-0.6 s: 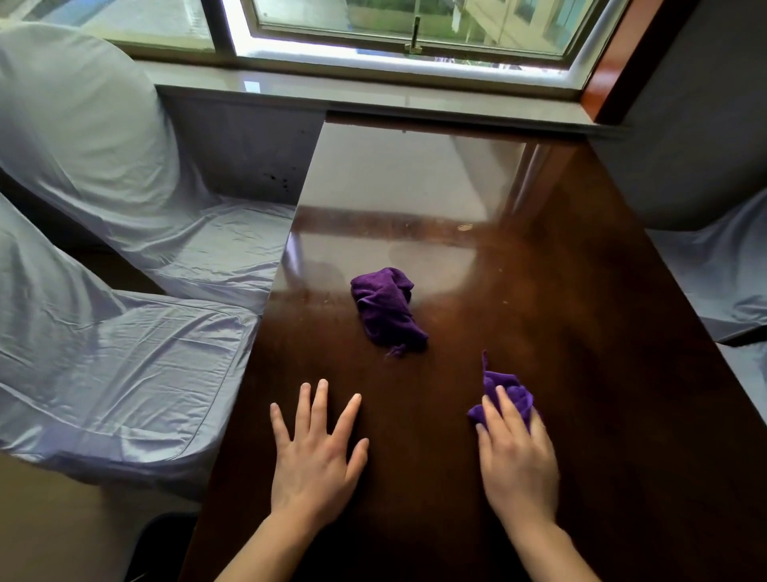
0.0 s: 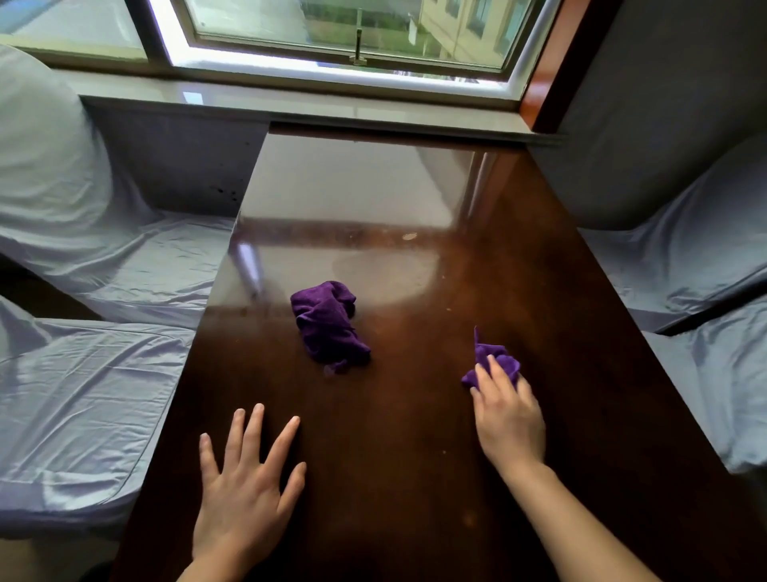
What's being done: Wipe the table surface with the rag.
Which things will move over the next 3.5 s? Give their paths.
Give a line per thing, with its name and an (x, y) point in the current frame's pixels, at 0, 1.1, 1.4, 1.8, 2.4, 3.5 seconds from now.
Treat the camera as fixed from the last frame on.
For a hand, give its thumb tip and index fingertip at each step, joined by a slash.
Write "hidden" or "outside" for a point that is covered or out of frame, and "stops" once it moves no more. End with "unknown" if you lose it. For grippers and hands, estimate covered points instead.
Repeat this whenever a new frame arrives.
small purple rag: (493, 367) (399, 371) (381, 402) (368, 301) (371, 382) (255, 304)
left hand: (300, 460)/(290, 427) (295, 474)/(290, 430) (287, 471)/(288, 431) (287, 471)/(288, 429) (287, 469)/(288, 430) (234, 380)/(223, 340)
right hand: (474, 398)/(482, 376) (388, 400)/(385, 379) (382, 428)/(373, 402) (377, 315)/(369, 301) (363, 422)/(352, 400) (230, 325)/(243, 302)

